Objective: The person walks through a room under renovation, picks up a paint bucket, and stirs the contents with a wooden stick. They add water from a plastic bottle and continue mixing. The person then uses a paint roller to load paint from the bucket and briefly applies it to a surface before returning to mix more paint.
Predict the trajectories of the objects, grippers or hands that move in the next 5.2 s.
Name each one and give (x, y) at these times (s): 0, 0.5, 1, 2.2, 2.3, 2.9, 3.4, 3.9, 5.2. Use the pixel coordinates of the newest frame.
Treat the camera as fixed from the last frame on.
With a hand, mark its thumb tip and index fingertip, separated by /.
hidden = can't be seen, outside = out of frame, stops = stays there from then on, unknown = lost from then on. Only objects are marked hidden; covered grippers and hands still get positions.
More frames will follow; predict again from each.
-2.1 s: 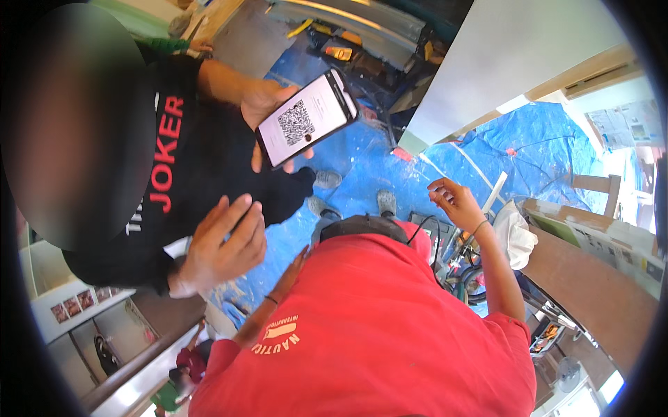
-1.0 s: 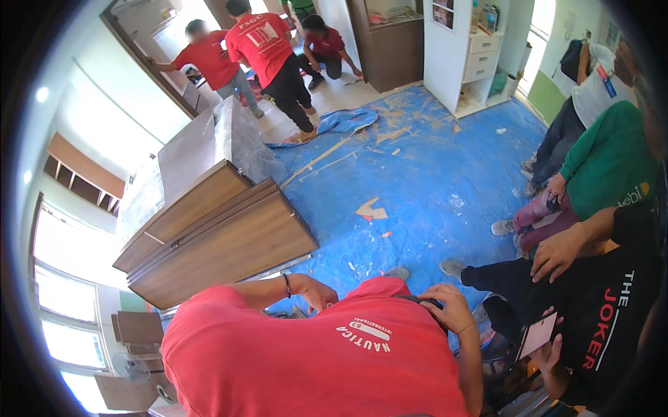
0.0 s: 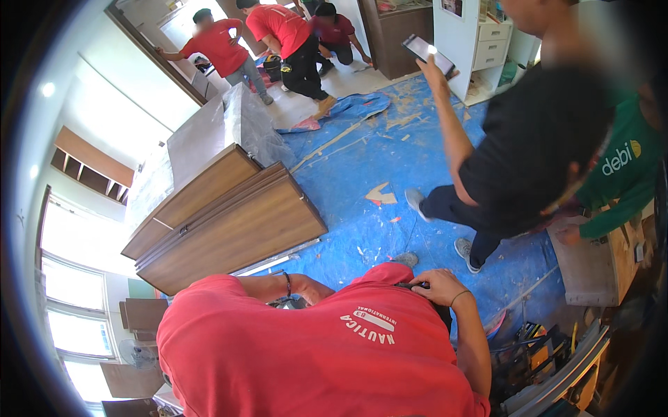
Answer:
left hand: (330, 321)/(335, 317) (334, 331)/(340, 327) (330, 327)/(335, 325) (418, 292)/(410, 281) (418, 293)/(411, 282) (451, 323)/(449, 314) (452, 346)/(450, 340) (491, 337)/(486, 336) outside
right hand: (414, 289)/(412, 284) (415, 294)/(415, 289) (416, 300)/(417, 294) (444, 358)/(444, 352) (444, 359)/(444, 352) (442, 375)/(443, 367) (411, 412)/(412, 403) (452, 360)/(449, 355) outside

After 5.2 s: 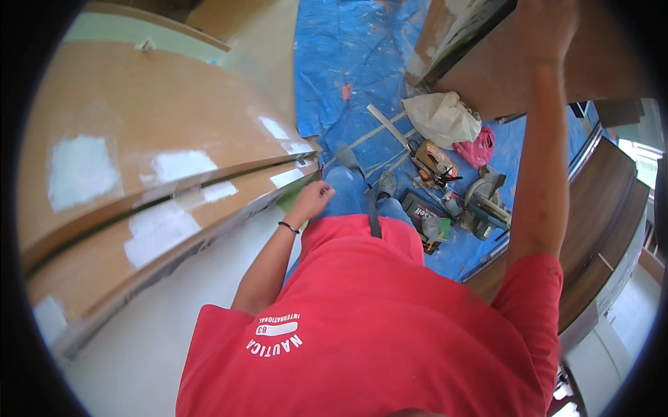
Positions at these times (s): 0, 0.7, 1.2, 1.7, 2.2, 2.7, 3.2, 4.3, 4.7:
left hand: (332, 191)/(326, 189) (269, 86)/(271, 93) (248, 69)/(249, 75) (273, 54)/(270, 62) outside outside outside unknown

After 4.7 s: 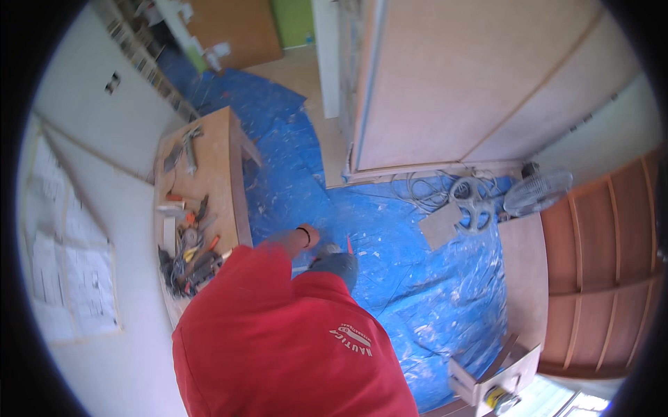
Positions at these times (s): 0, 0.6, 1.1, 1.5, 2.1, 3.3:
left hand: (320, 244)/(312, 243) (259, 224)/(255, 230) (255, 122)/(256, 128) (233, 97)/(237, 103) (160, 39)/(158, 38) (120, 21)/(120, 15)
right hand: (418, 376)/(418, 373) (341, 179)/(343, 180) (323, 106)/(325, 110) (272, 42)/(273, 43) (259, 50)/(260, 53) (113, 80)/(113, 82)

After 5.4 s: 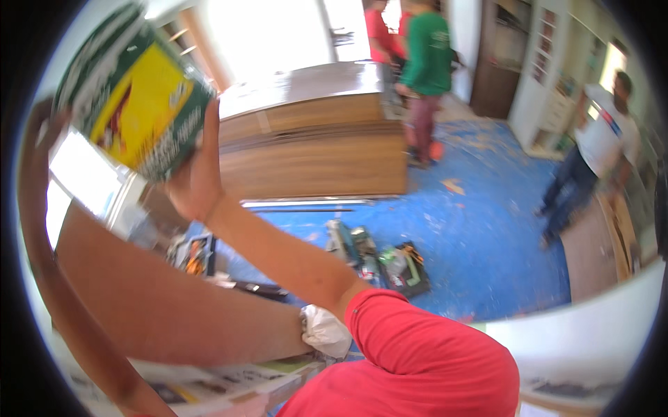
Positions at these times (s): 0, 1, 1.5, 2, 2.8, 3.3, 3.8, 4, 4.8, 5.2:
green and yellow paint bucket with white inside: (136, 99) (369, 399) outside outside outside outside outside stops
right hand: (224, 106)/(162, 111) (421, 358)/(391, 358) (368, 362)/(337, 371) (353, 367)/(331, 379) (331, 371)/(314, 384) (334, 366)/(315, 378) (322, 371)/(306, 385) stops

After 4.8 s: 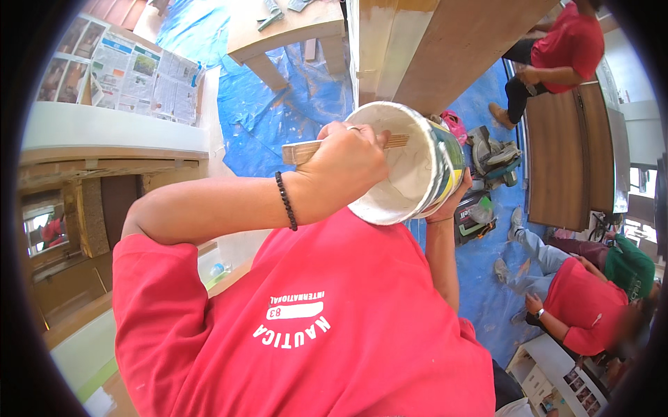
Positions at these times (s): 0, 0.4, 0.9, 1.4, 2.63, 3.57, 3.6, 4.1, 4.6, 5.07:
green and yellow paint bucket with white inside: (403, 163) (401, 163) (342, 150) (230, 114) (159, 5) outside outside outside stops
wooden stirring stick: (342, 147) (337, 174) (228, 152) (162, 127) (148, 19) outside outside outside outside outside
left hand: (348, 159)/(373, 134) (338, 190)/(355, 170) (227, 160)/(246, 126) (175, 124)/(182, 108) (149, 22)/(157, 21) outside outside outside outside outside
right hand: (469, 170)/(440, 149) (467, 169)/(439, 148) (412, 130)/(378, 124) (272, 85)/(250, 91) outside/(188, 4) outside outside outside outside outside

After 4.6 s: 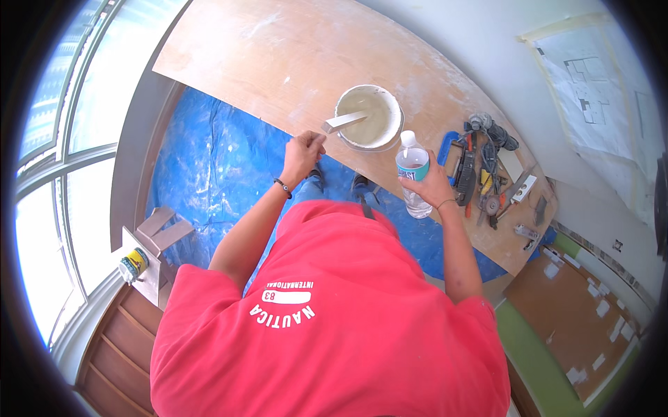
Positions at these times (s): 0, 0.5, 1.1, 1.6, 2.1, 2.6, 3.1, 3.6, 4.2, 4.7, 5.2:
wooden stirring stick: (345, 121) (358, 102) (367, 92) (371, 91) (370, 91) (357, 97) (351, 98) (340, 111) (327, 108) (317, 109) (319, 121)
clear plastic water bottle with teal label: (413, 174) (411, 187) (407, 158) (409, 153) (408, 150) (406, 174) (410, 157) (443, 136) stops
left hand: (326, 137)/(322, 135) (361, 106)/(359, 93) (370, 95)/(363, 85) (374, 90)/(367, 82) (373, 89)/(365, 81) (358, 94)/(352, 83) (354, 95)/(350, 84) (352, 115)/(349, 113) (341, 112)/(335, 115) (332, 117)/(329, 114) (336, 124)/(331, 128)
right hand: (402, 180)/(418, 155) (393, 183)/(408, 163) (382, 128)/(381, 146) (392, 133)/(381, 132) (390, 126)/(380, 137) (383, 157)/(389, 156) (394, 170)/(411, 133) (423, 135)/(450, 125) (417, 140)/(436, 144) (380, 91)/(374, 89) (381, 87)/(376, 91)

